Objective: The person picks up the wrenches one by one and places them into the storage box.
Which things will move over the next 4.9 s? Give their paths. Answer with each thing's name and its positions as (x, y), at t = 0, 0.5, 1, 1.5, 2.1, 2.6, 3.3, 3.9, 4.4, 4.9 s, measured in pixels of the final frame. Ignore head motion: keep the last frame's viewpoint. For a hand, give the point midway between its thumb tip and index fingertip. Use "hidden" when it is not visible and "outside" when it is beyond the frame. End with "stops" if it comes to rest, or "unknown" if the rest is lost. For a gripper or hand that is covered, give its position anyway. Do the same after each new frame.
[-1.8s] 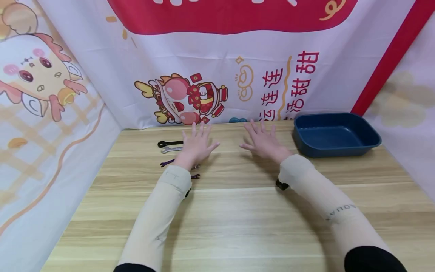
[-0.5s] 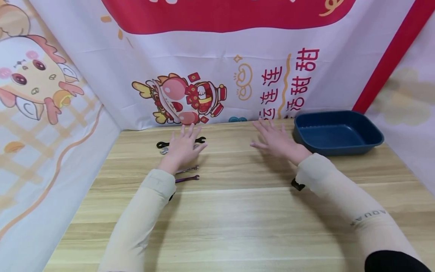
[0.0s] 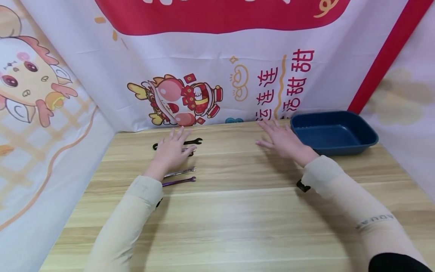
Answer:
left hand: (190, 138) (179, 140) (175, 143) (173, 149) (173, 157) (174, 159) (172, 160) stops
right hand: (253, 131) (265, 132) (278, 131) (285, 134) (288, 137) stops

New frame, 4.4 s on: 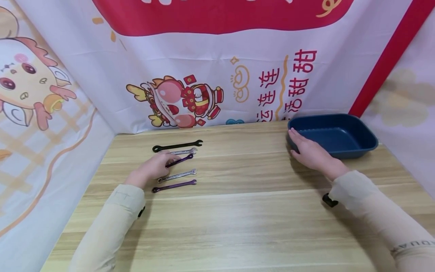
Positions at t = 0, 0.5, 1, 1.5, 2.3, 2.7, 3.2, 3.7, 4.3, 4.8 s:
dark blue storage box: (332, 136) (329, 137) (323, 139) (318, 140) (308, 142) (303, 143) (296, 144) (290, 145) (285, 145) (281, 146)
right hand: (286, 141) (284, 142) (278, 143) (273, 145) (261, 146) (257, 147) (250, 148) (244, 150) (239, 151) (233, 153)

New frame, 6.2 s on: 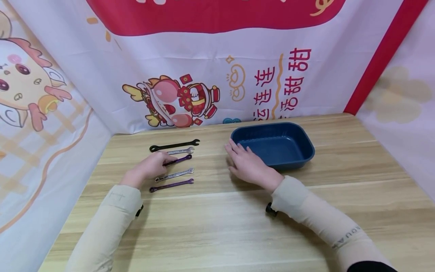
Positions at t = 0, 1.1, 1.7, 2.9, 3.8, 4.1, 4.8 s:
purple wrench: (173, 162) (180, 157) (185, 156) (202, 149) (229, 141) (238, 141) (252, 141)
left hand: (167, 163) (173, 159) (181, 158) (196, 152) (225, 144) (233, 143) (245, 144)
right hand: (223, 156) (245, 148) (269, 138) (295, 140) stops

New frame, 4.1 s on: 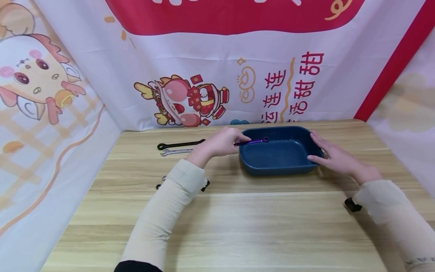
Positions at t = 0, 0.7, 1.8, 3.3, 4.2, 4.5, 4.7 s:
dark blue storage box: (280, 150) (280, 150) (280, 150) (272, 154) stops
purple wrench: (247, 143) (260, 143) (270, 153) (265, 166) stops
left hand: (242, 144) (254, 145) (264, 155) (261, 166) stops

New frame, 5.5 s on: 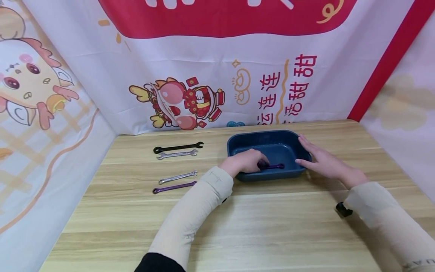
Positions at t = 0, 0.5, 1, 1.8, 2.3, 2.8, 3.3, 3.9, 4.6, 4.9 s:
left hand: (261, 166) (260, 156) (259, 156) (242, 148) (222, 151) (205, 163) (191, 167) (176, 170) (178, 176) (176, 175)

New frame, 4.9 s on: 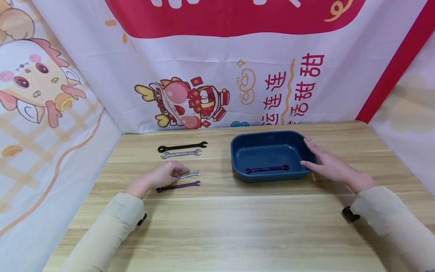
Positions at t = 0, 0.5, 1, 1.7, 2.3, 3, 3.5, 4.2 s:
small silver wrench: (181, 177) (182, 176) (182, 175) (182, 175) (182, 175) (182, 173) (185, 169) (188, 164)
left hand: (180, 175) (180, 176) (180, 176) (179, 175) (179, 175) (180, 174) (182, 170) (185, 164)

